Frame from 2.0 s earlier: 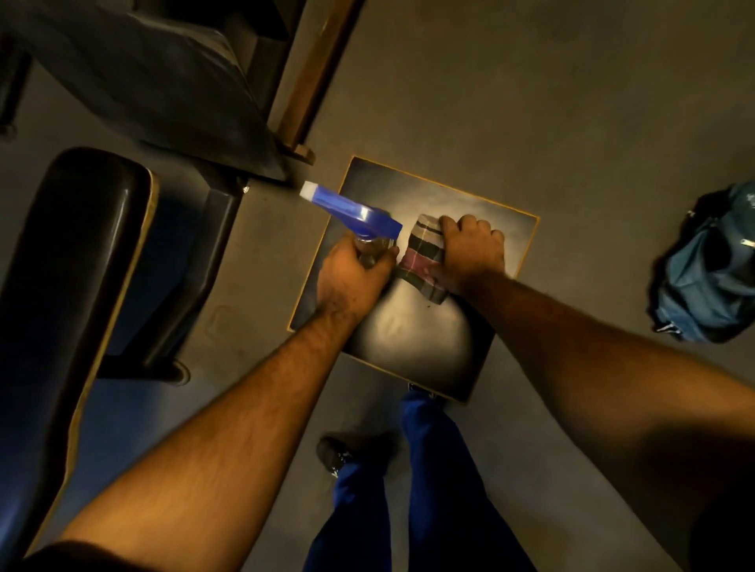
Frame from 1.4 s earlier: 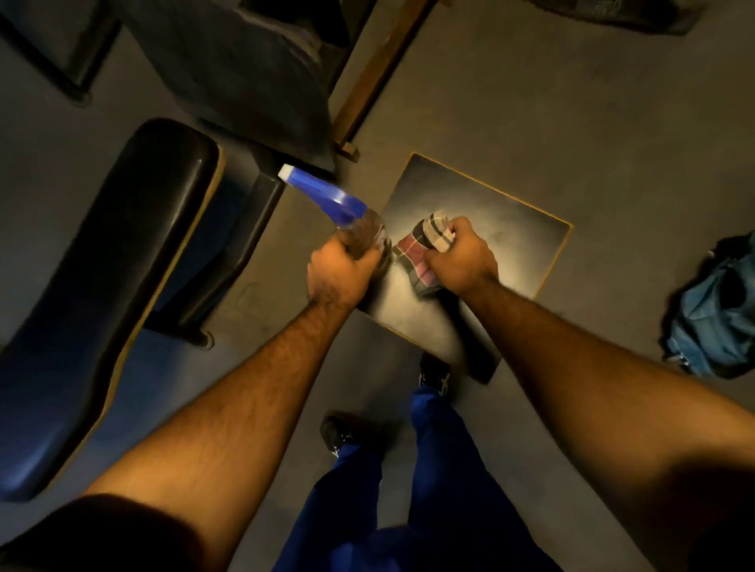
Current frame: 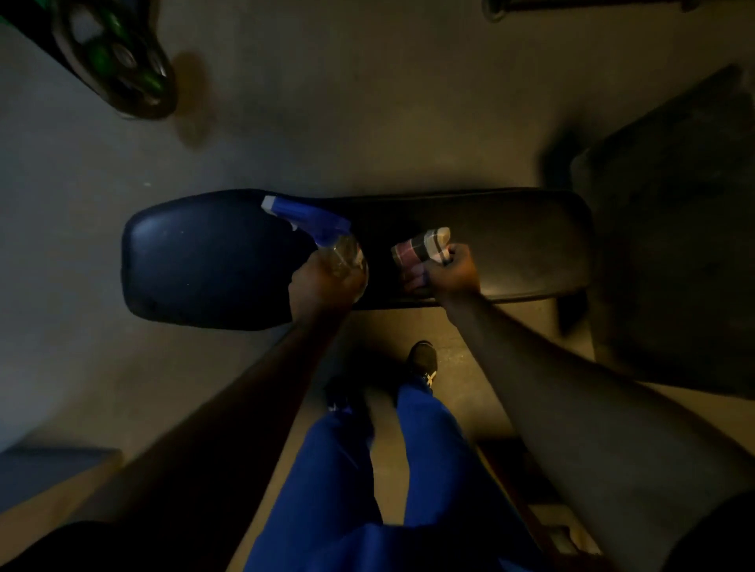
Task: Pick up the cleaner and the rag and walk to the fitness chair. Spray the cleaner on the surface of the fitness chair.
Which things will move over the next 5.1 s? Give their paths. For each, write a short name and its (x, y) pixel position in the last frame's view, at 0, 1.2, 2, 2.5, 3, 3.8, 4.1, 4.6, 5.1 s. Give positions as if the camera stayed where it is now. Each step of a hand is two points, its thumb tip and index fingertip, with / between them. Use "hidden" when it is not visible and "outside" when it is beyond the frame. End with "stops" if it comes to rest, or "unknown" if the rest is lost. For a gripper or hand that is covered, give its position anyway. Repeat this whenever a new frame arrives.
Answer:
clear spray bottle with blue nozzle: (337, 246) (368, 223) (263, 253) (194, 263) (192, 266) (224, 280) (265, 281) (313, 308) (353, 312)
folded plaid rag: (422, 255) hidden (416, 238) stops
left hand: (359, 268)/(344, 267) (347, 253)/(324, 245) (217, 253)/(208, 248) (176, 262)/(144, 258) (180, 264)/(147, 260) (214, 265)/(187, 250) (245, 265)/(216, 248) (298, 279)/(274, 258) (317, 266)/(298, 244)
right hand: (422, 270)/(437, 251) (358, 237)/(370, 207) (223, 216)/(230, 216) (130, 233)/(147, 231) (140, 235)/(146, 234) (172, 235)/(175, 229) (223, 223)/(226, 229) (270, 249)/(277, 248) (324, 245)/(333, 241)

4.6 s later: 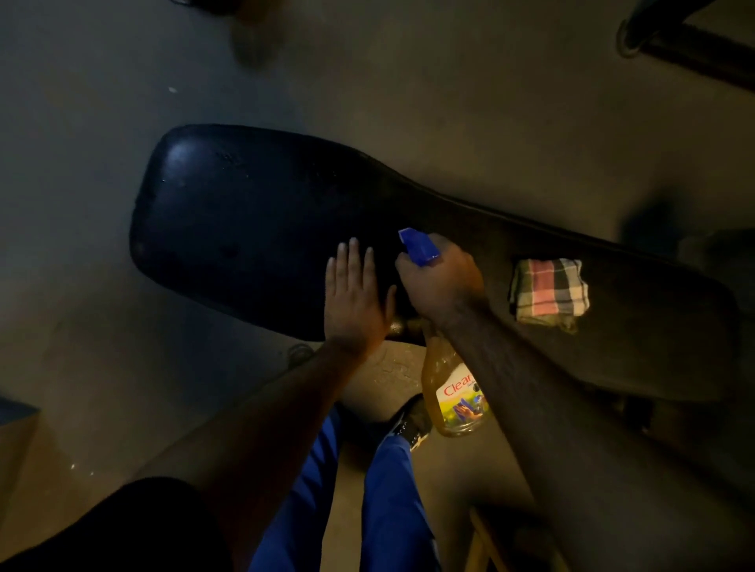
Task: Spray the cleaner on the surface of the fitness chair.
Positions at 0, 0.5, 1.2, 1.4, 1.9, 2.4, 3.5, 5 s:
clear spray bottle with blue nozzle: (445, 359) (475, 371) (478, 448) (455, 444) (371, 418) (333, 360) (281, 376) (693, 328)
left hand: (391, 291)/(365, 252) (424, 284)/(405, 245) (425, 283)/(402, 245) (422, 282)/(404, 246) (301, 270)/(275, 230) (239, 257)/(217, 218) (171, 287)/(139, 250) (665, 344)/(656, 297)
right hand: (400, 250)/(405, 250) (478, 270)/(485, 266) (492, 351)/(497, 349) (468, 358)/(475, 351) (339, 335)/(351, 334) (256, 266)/(268, 266) (167, 299)/(167, 302) outside

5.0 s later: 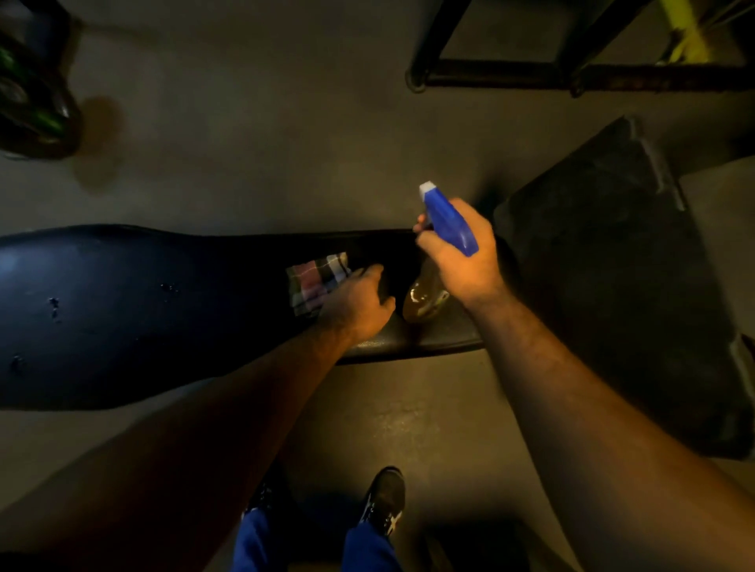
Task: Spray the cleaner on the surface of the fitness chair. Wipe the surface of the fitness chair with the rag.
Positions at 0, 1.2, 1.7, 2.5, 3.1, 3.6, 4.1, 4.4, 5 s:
clear spray bottle with blue nozzle: (434, 274) (484, 298) stops
folded plaid rag: (320, 283) (319, 279) (328, 254) (283, 252) (319, 275) (278, 325) (265, 312) (264, 304) (250, 257)
left hand: (392, 293)/(379, 258) (284, 309)/(286, 291) (212, 290)/(217, 272) (185, 300)/(190, 278) (200, 320)/(201, 292) (201, 319)/(200, 290) (155, 324)/(155, 291) (115, 308)/(116, 279) (116, 303)/(113, 274)
right hand: (420, 239)/(423, 229) (304, 305)/(315, 295) (290, 266)/(300, 241) (234, 257)/(247, 236) (272, 283)/(294, 261) (244, 352)/(246, 321) (208, 326)/(229, 298) (207, 313)/(230, 286) (193, 264)/(213, 242)

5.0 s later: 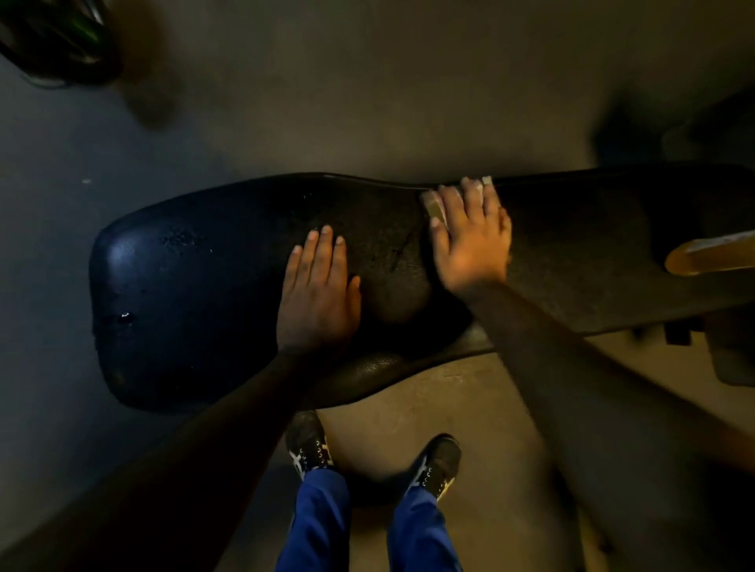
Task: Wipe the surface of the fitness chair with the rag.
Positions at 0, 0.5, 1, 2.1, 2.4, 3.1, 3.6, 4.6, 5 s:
folded plaid rag: (460, 210) (411, 214) (418, 252) (358, 307) (344, 259) (349, 201) (323, 267) (309, 370) (297, 350)
left hand: (352, 279)/(334, 241) (351, 279)/(334, 242) (350, 280)/(333, 243) (284, 276)/(267, 233) (280, 275)/(265, 234) (270, 271)/(250, 235) (269, 273)/(255, 235) (250, 308)/(239, 270) (208, 300)/(202, 258)
right hand: (436, 223)/(443, 192) (402, 238)/(392, 205) (385, 280)/(397, 238) (334, 348)/(331, 301) (319, 295)/(320, 252) (331, 225)/(329, 184) (298, 302)/(301, 253) (277, 412)/(277, 363) (282, 387)/(281, 339)

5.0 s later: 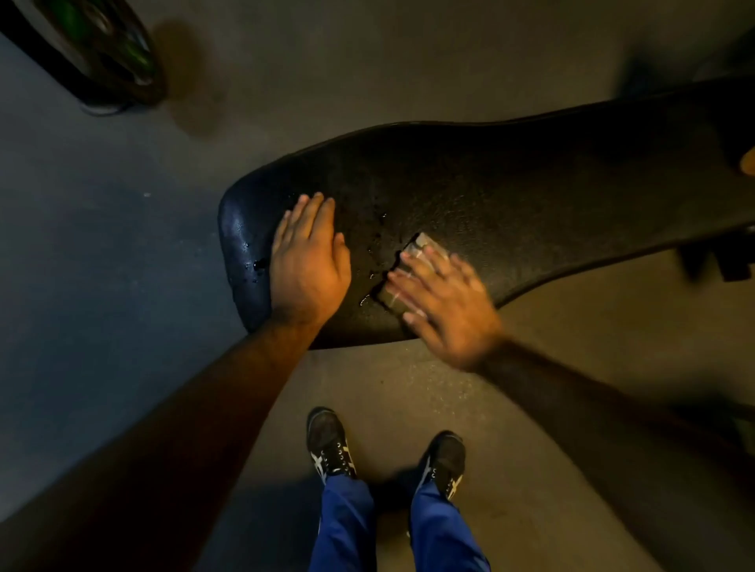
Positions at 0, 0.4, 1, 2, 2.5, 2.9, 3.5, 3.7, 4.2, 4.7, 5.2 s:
folded plaid rag: (416, 275) (434, 191) (381, 137) (367, 258) (384, 224) (297, 197) (234, 195) (249, 191) (279, 189) (274, 267) (310, 302)
left hand: (335, 234)/(323, 200) (317, 235)/(295, 204) (316, 238)/(295, 208) (310, 237)/(301, 206) (278, 275)/(260, 239) (276, 276)/(251, 243) (259, 277)/(230, 256) (254, 277)/(227, 256) (251, 300)/(231, 273) (204, 348)/(193, 322) (226, 322)/(223, 301)
right hand: (408, 310)/(398, 269) (409, 214)/(413, 176) (358, 149)/(361, 128) (346, 298)/(338, 254) (362, 252)/(369, 215) (283, 235)/(274, 199) (235, 227)/(211, 213) (239, 227)/(217, 205) (262, 217)/(249, 188) (276, 304)/(247, 275) (303, 355)/(275, 314)

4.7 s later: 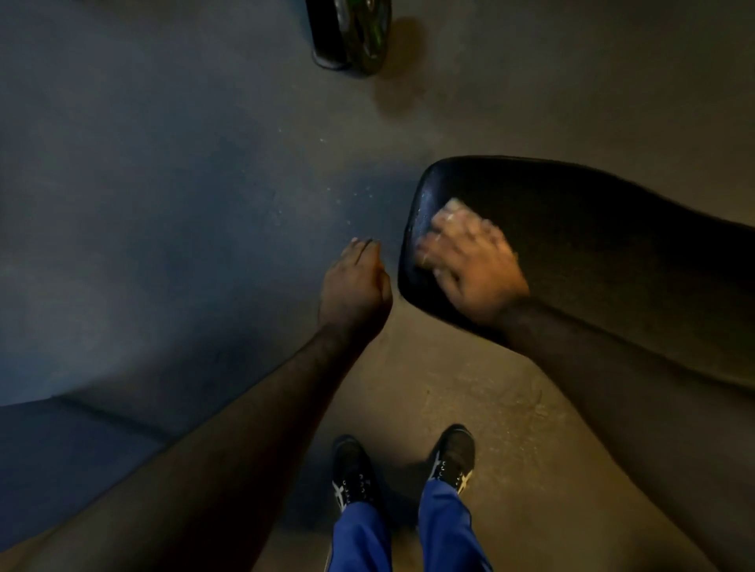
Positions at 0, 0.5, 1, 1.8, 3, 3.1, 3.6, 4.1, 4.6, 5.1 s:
folded plaid rag: (454, 236) (468, 279) (514, 203) (515, 181) (549, 269) (594, 234) (549, 180) (658, 211) (628, 299) (668, 313)
left hand: (377, 268)/(372, 245) (413, 256)/(406, 241) (447, 234)/(444, 214) (462, 245)/(444, 213) (505, 241)/(503, 209) (503, 239)/(502, 206) (507, 237)/(501, 210) (555, 254)/(553, 221) (566, 278)/(562, 250) (610, 270)/(605, 240)
right hand: (438, 266)/(427, 232) (438, 318)/(434, 274) (487, 220)/(495, 188) (498, 203)/(494, 170) (521, 299)/(518, 262) (567, 255)/(570, 221) (532, 205)/(524, 178) (621, 212)/(643, 190) (606, 333)/(607, 288) (632, 332)/(652, 297)

